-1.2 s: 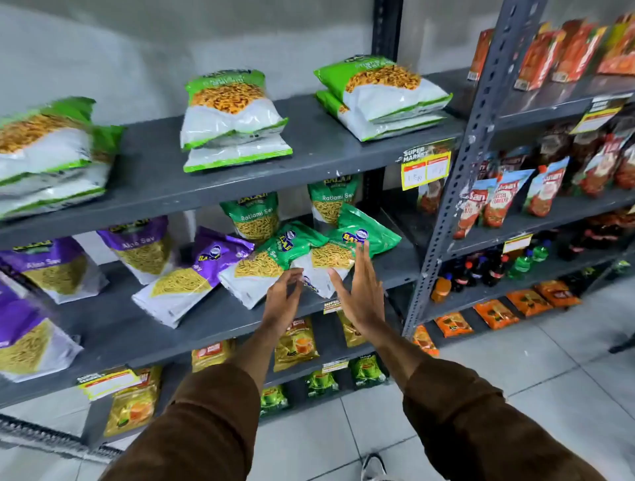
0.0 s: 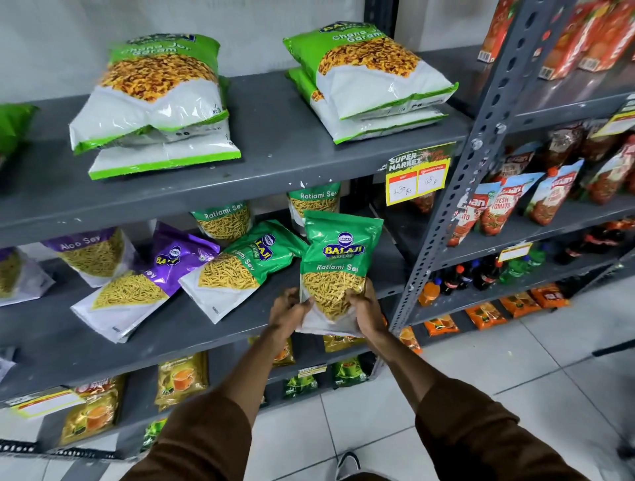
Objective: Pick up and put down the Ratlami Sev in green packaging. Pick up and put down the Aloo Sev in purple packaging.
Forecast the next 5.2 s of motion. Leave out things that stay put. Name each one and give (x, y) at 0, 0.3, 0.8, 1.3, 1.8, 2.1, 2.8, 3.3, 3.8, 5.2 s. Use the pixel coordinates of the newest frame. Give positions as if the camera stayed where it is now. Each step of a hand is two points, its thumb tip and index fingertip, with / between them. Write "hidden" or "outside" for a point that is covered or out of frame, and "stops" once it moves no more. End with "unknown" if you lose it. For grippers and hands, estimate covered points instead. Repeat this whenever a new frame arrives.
green Ratlami Sev pouch: (336, 270) (327, 297) (295, 318) (324, 281) (343, 244) stops
green Ratlami Sev pouch: (241, 268) (241, 268) (241, 268) (241, 268) (241, 268) (250, 262) (237, 310) (210, 332) (249, 270) (239, 261)
purple Aloo Sev pouch: (146, 283) (146, 283) (146, 283) (146, 283) (146, 283) (146, 283) (146, 283) (146, 283) (146, 283) (100, 328)
left hand: (313, 302)/(307, 299) (299, 346)/(297, 326) (256, 387)/(251, 344) (305, 319)/(291, 292) (328, 276)/(314, 258) (233, 259)/(224, 253) (193, 352)/(194, 354) (159, 390)/(166, 368) (227, 303)/(222, 289) (75, 388)/(70, 371)
right hand: (348, 299)/(349, 279) (342, 328)/(347, 305) (318, 378)/(333, 326) (341, 306)/(351, 275) (350, 270)/(360, 248) (298, 299)/(305, 294) (233, 361)/(253, 325) (211, 390)/(238, 346) (260, 288)/(280, 265) (103, 389)/(125, 346)

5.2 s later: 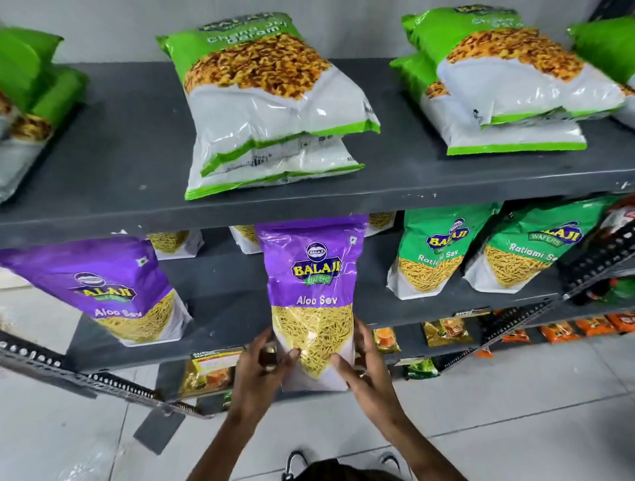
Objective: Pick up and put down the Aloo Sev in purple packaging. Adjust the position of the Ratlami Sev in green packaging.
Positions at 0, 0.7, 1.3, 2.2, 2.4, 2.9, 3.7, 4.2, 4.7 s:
green Ratlami Sev pouch: (435, 250) (435, 250) (435, 250) (435, 250) (435, 250) (435, 250) (412, 252) stops
purple Aloo Sev pouch: (314, 300) (301, 308) (295, 267) (269, 267) (263, 268) stops
left hand: (297, 355)/(291, 338) (291, 364)/(273, 334) (287, 304)/(264, 277) (261, 307)/(245, 291) (263, 313)/(221, 300) (387, 274)/(374, 264) (395, 265)/(364, 258) (505, 276)/(476, 258) (523, 271)/(489, 255)
right hand: (335, 361)/(346, 322) (323, 361)/(336, 317) (309, 305)/(321, 272) (285, 303)/(299, 277) (311, 298)/(328, 271) (441, 280)/(469, 260) (426, 290)/(439, 254) (544, 281)/(572, 267) (534, 270)/(534, 261)

